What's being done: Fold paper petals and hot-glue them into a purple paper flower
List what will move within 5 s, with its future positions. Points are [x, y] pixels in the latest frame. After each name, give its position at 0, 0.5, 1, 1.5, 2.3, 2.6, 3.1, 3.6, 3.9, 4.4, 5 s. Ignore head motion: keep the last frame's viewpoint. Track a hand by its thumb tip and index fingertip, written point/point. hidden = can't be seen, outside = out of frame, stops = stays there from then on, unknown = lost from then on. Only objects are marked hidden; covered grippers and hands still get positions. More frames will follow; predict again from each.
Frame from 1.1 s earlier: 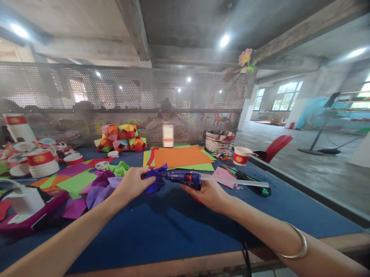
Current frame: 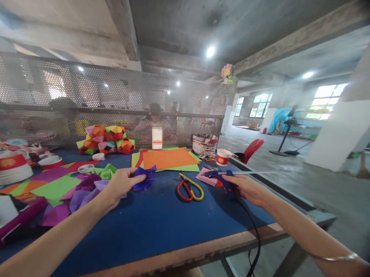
left hand: [150, 176]/[149, 176] [154, 180]/[152, 180] [155, 184]/[155, 184] [155, 188]/[155, 188] [151, 188]/[152, 192] [151, 189]/[151, 193] [152, 188]/[152, 191] [155, 187]/[153, 189] [155, 186]/[153, 188] [156, 184]/[156, 182] [156, 186]/[156, 186]
right hand: [219, 177]/[219, 180] [202, 175]/[204, 181] [153, 178]/[156, 182] [156, 183]/[158, 184] [152, 188]/[154, 189] [156, 187]/[153, 190] [155, 183]/[151, 187] [156, 187]/[155, 191] [157, 187]/[157, 191] [156, 178]/[155, 182] [157, 182]/[156, 186]

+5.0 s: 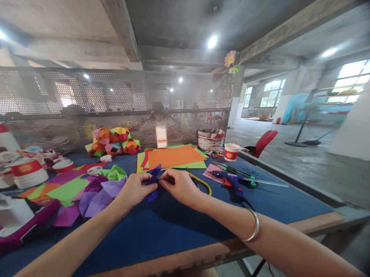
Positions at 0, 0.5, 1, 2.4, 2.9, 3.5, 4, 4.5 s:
dark purple paper flower: [153, 182] [154, 182] [153, 179] [155, 180] [160, 178] [157, 179] stops
left hand: [160, 186]/[161, 185] [159, 185]/[160, 186] [158, 182]/[160, 181] [158, 176]/[160, 173] [160, 172]/[161, 174] [156, 177]/[160, 177] [165, 181]/[165, 175] [161, 180]/[161, 180]
right hand: [161, 182]/[160, 185] [161, 181]/[159, 185] [163, 178]/[155, 181] [161, 186]/[160, 183] [168, 176]/[163, 175] [167, 182]/[163, 181] [166, 181]/[160, 177] [163, 181]/[160, 180]

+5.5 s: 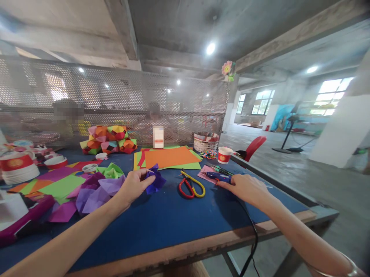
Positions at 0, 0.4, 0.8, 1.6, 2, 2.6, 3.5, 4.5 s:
blue hot glue gun: [223, 178] [228, 170] [186, 147] [172, 173] [172, 173] [172, 173] [191, 155] [220, 176]
dark purple paper flower: [154, 179] [154, 179] [150, 175] [150, 175] [149, 176] [149, 175] [148, 173] [152, 177]
left hand: [158, 177]/[157, 178] [157, 176]/[157, 177] [152, 171]/[150, 174] [151, 172]/[148, 176] [151, 172]/[148, 176] [150, 171]/[147, 175] [150, 169]/[148, 170] [155, 175]/[153, 178]
right hand: [219, 180]/[233, 189] [224, 176]/[230, 181] [179, 159]/[182, 158] [167, 180]/[170, 181] [166, 180]/[170, 182] [167, 179]/[169, 180] [187, 163]/[191, 163] [198, 158]/[198, 164]

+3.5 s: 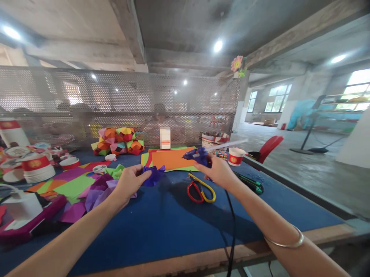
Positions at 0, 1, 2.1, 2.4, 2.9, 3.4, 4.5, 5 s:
blue hot glue gun: [199, 156] [232, 180] stops
dark purple paper flower: [153, 175] [157, 180] [160, 186] [158, 185] [157, 186] [156, 185] [158, 184] [159, 184]
left hand: [155, 172]/[153, 172] [161, 177]/[158, 180] [167, 187]/[167, 189] [166, 186]/[165, 187] [164, 190]/[164, 188] [160, 185]/[160, 184] [161, 183]/[164, 183] [163, 186]/[166, 187]
right hand: [194, 164]/[198, 165] [206, 160]/[206, 166] [162, 186]/[168, 186] [164, 183]/[167, 186] [164, 185]/[167, 190] [167, 181]/[170, 192] [167, 186]/[168, 190] [171, 189]/[173, 191]

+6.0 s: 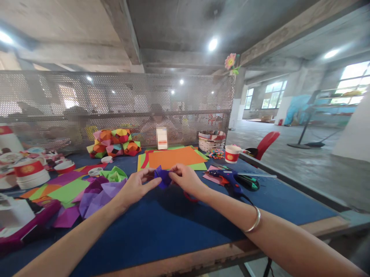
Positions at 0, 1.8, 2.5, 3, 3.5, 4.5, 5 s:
lavender folded paper petal: [113, 189] [113, 189] [113, 189] [125, 190] [157, 197] [158, 201] [158, 200]
left hand: [162, 179]/[161, 174] [134, 160]/[129, 172] [135, 164]/[133, 170] [131, 179]/[130, 179] [157, 182]/[157, 185] [157, 187]/[156, 192] [156, 183]/[153, 188]
right hand: [170, 174]/[170, 175] [174, 173]/[166, 174] [171, 170]/[164, 173] [173, 178]/[165, 177] [160, 190]/[157, 190] [158, 190]/[162, 195] [158, 190]/[158, 192]

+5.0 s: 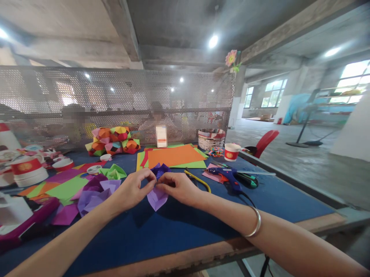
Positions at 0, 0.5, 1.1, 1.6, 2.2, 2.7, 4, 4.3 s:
lavender folded paper petal: [157, 198] [158, 198] [161, 197] [160, 198] [160, 197] [161, 198] [168, 195] [169, 193]
lavender folded paper petal: [110, 185] [110, 185] [110, 185] [110, 185] [110, 185] [110, 185] [110, 185] [117, 193]
left hand: [155, 180]/[153, 186] [157, 184]/[153, 189] [159, 186]/[158, 188] [155, 186]/[152, 191] [159, 185]/[158, 188] [157, 185]/[157, 188] [115, 197]/[130, 188] [122, 184]/[121, 186]
right hand: [157, 188]/[157, 189] [159, 186]/[158, 189] [160, 186]/[160, 188] [157, 187]/[161, 191] [159, 187]/[160, 191] [159, 186]/[160, 189] [162, 178]/[164, 185] [163, 175]/[165, 182]

